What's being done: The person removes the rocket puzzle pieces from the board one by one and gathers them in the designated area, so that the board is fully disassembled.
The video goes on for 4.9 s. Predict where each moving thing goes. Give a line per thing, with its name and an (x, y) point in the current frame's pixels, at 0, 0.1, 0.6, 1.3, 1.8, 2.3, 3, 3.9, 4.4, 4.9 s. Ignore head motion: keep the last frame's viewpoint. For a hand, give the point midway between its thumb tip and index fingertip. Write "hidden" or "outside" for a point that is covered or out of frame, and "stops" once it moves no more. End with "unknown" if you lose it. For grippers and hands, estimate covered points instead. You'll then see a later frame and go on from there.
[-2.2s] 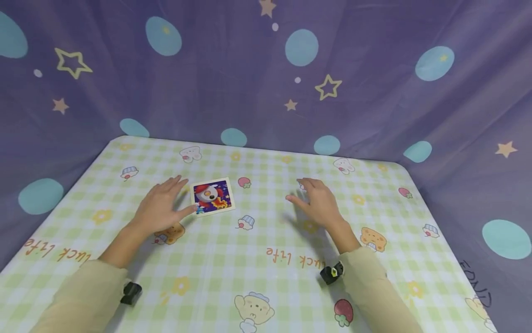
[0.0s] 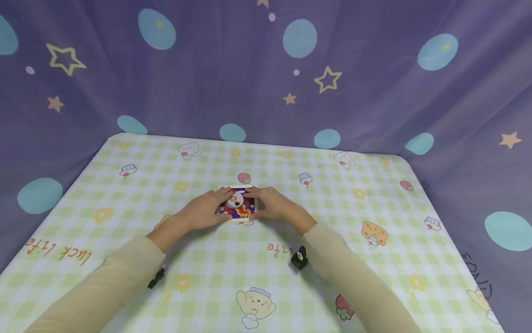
square wooden puzzle board: (237, 203) (243, 209) (256, 224) (258, 228) stops
dark blue corner puzzle piece: (221, 182) (221, 182) (221, 182) (221, 182) (221, 182) (221, 182) (221, 182) (221, 182) (270, 214) (272, 214)
red, white and blue edge puzzle piece: (238, 194) (243, 198) (258, 212) stops
left hand: (226, 204) (231, 209) (245, 226) (246, 230) (253, 232) stops
right hand: (239, 207) (245, 212) (259, 229) (260, 233) (260, 227) (260, 222) (262, 218) (262, 217) (261, 213) (265, 211)

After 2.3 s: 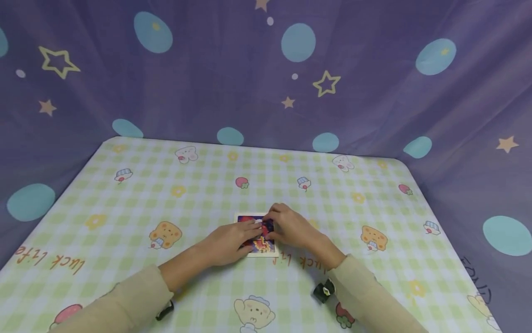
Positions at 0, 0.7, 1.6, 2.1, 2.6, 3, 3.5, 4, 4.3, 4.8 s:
dark blue corner puzzle piece: hidden (268, 221) (268, 221) (268, 219) (271, 219) (283, 222) (302, 220) (316, 224) (323, 225) (327, 223)
right hand: (258, 228) (260, 223) (260, 223) (259, 218) (263, 217) (278, 218) (297, 215) (312, 218) (317, 220) (321, 218)

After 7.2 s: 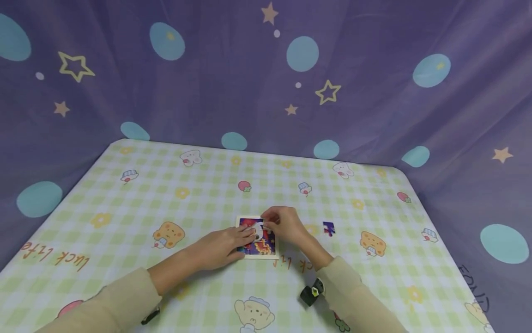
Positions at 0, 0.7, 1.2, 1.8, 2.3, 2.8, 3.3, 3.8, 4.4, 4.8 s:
red, white and blue edge puzzle piece: (258, 224) (258, 224) (258, 224) (258, 223) (267, 223) (286, 226) (305, 225) stops
right hand: (257, 221) (255, 220) (253, 220) (253, 219) (265, 219) (285, 222) (302, 220) stops

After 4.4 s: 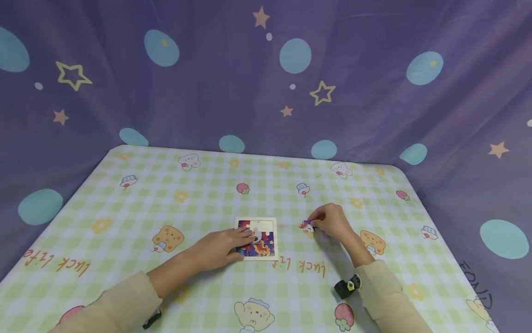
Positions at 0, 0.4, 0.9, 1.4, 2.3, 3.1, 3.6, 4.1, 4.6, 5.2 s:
left hand: (244, 248) (244, 248) (242, 248) (238, 249) (234, 249) stops
right hand: (304, 221) (303, 222) (303, 221) (298, 220) (266, 222) (236, 226) (234, 226) (234, 225) stops

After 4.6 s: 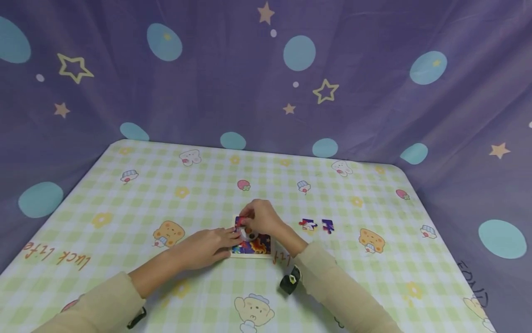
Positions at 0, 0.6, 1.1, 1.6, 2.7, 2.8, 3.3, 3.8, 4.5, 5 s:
red and purple corner puzzle piece: (240, 222) (240, 222) (245, 220) (260, 219) (287, 221) (288, 221) (288, 221) hidden hidden hidden
right hand: (235, 219) (233, 218) (239, 216) (254, 217) (280, 217) (280, 217) (280, 216) (272, 220) (261, 230) (259, 232)

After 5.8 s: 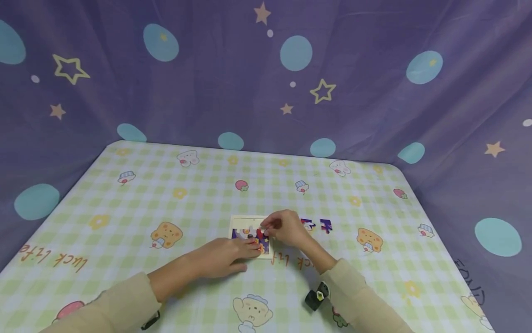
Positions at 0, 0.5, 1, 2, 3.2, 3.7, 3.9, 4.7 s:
red and blue edge puzzle piece: (263, 235) (262, 235) (263, 235) (281, 238) (328, 241) (329, 241) (330, 241) hidden
right hand: (258, 230) (257, 230) (257, 231) (279, 233) (325, 237) (325, 237) (324, 238) (302, 227)

